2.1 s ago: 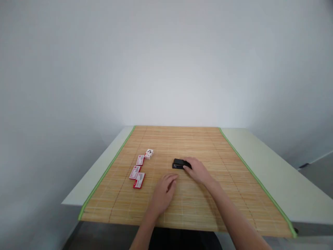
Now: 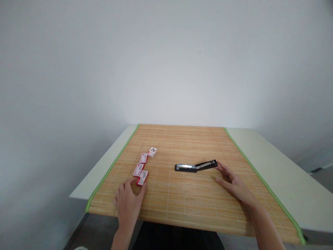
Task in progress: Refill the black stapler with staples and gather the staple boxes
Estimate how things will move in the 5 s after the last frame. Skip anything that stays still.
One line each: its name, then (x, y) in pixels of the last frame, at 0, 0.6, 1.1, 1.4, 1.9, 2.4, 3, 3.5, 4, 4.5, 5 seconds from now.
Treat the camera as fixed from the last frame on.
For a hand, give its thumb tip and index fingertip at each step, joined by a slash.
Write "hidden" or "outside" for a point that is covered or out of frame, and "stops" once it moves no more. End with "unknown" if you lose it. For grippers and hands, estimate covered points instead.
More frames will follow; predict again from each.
black stapler: (195, 167) (195, 167) (195, 167) (195, 167) (195, 167) (195, 167) (195, 167) (195, 167) (195, 167) (195, 167) (191, 175)
red and white staple box: (142, 178) (187, 189) (190, 188) (191, 188) (190, 188) (185, 188) (187, 188) (191, 189) stops
strip of staples: hidden hidden hidden hidden hidden hidden hidden (201, 187) (193, 188) (194, 185) (184, 173)
left hand: (141, 184)/(133, 181) (184, 196)/(183, 185) (188, 197)/(186, 183) (181, 194)/(180, 185) (180, 194)/(180, 185) (179, 194)/(180, 185) (180, 194)/(180, 185) (180, 194)/(180, 184) (187, 195)/(186, 185) (179, 174)/(176, 164) (183, 180)/(182, 172)
right hand: (217, 178)/(218, 162) (202, 197)/(200, 194) (199, 193)/(198, 183) (200, 194)/(195, 183) (195, 188)/(192, 186) (188, 188)/(187, 187) (192, 188)/(191, 187) (203, 190)/(201, 189) (199, 194)/(196, 188) (194, 188)/(192, 185) (187, 174)/(188, 174)

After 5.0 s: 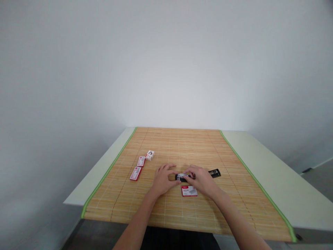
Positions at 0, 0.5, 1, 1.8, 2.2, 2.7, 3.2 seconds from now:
black stapler: (188, 178) (188, 178) (187, 178) (194, 178) (194, 177) (185, 176) (198, 181)
right hand: (185, 176)/(185, 177) (184, 176)/(185, 177) (184, 176)/(184, 177) (202, 174)/(199, 166) (213, 173)/(209, 167) (182, 179)/(179, 173) (197, 176)/(196, 169)

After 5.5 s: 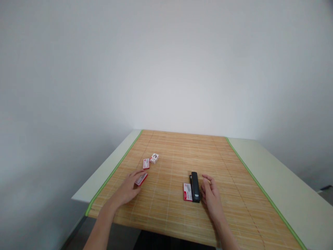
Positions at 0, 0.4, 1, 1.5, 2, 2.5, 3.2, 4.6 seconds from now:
red and white staple box: (141, 179) (170, 183) (189, 190) (190, 192) (190, 192) (190, 192) (190, 192) hidden
red and white staple box: (146, 164) (146, 164) (146, 164) (147, 164) (181, 181) (189, 189) (188, 189) (196, 189)
small white printed box: (155, 158) (155, 158) (155, 158) (155, 158) (155, 158) (155, 158) (167, 164) (191, 177)
left hand: (139, 187)/(147, 172) (168, 193)/(173, 174) (191, 204)/(193, 183) (153, 168)/(151, 156) (179, 189)/(180, 172) (192, 203)/(193, 183) (166, 164)/(166, 159) (194, 183)/(189, 175)
right hand: (204, 180)/(202, 177) (202, 181)/(199, 177) (199, 181)/(198, 176) (202, 180)/(201, 175) (201, 181)/(199, 175) (198, 182)/(198, 176) (198, 182)/(199, 176) (199, 203)/(201, 183)

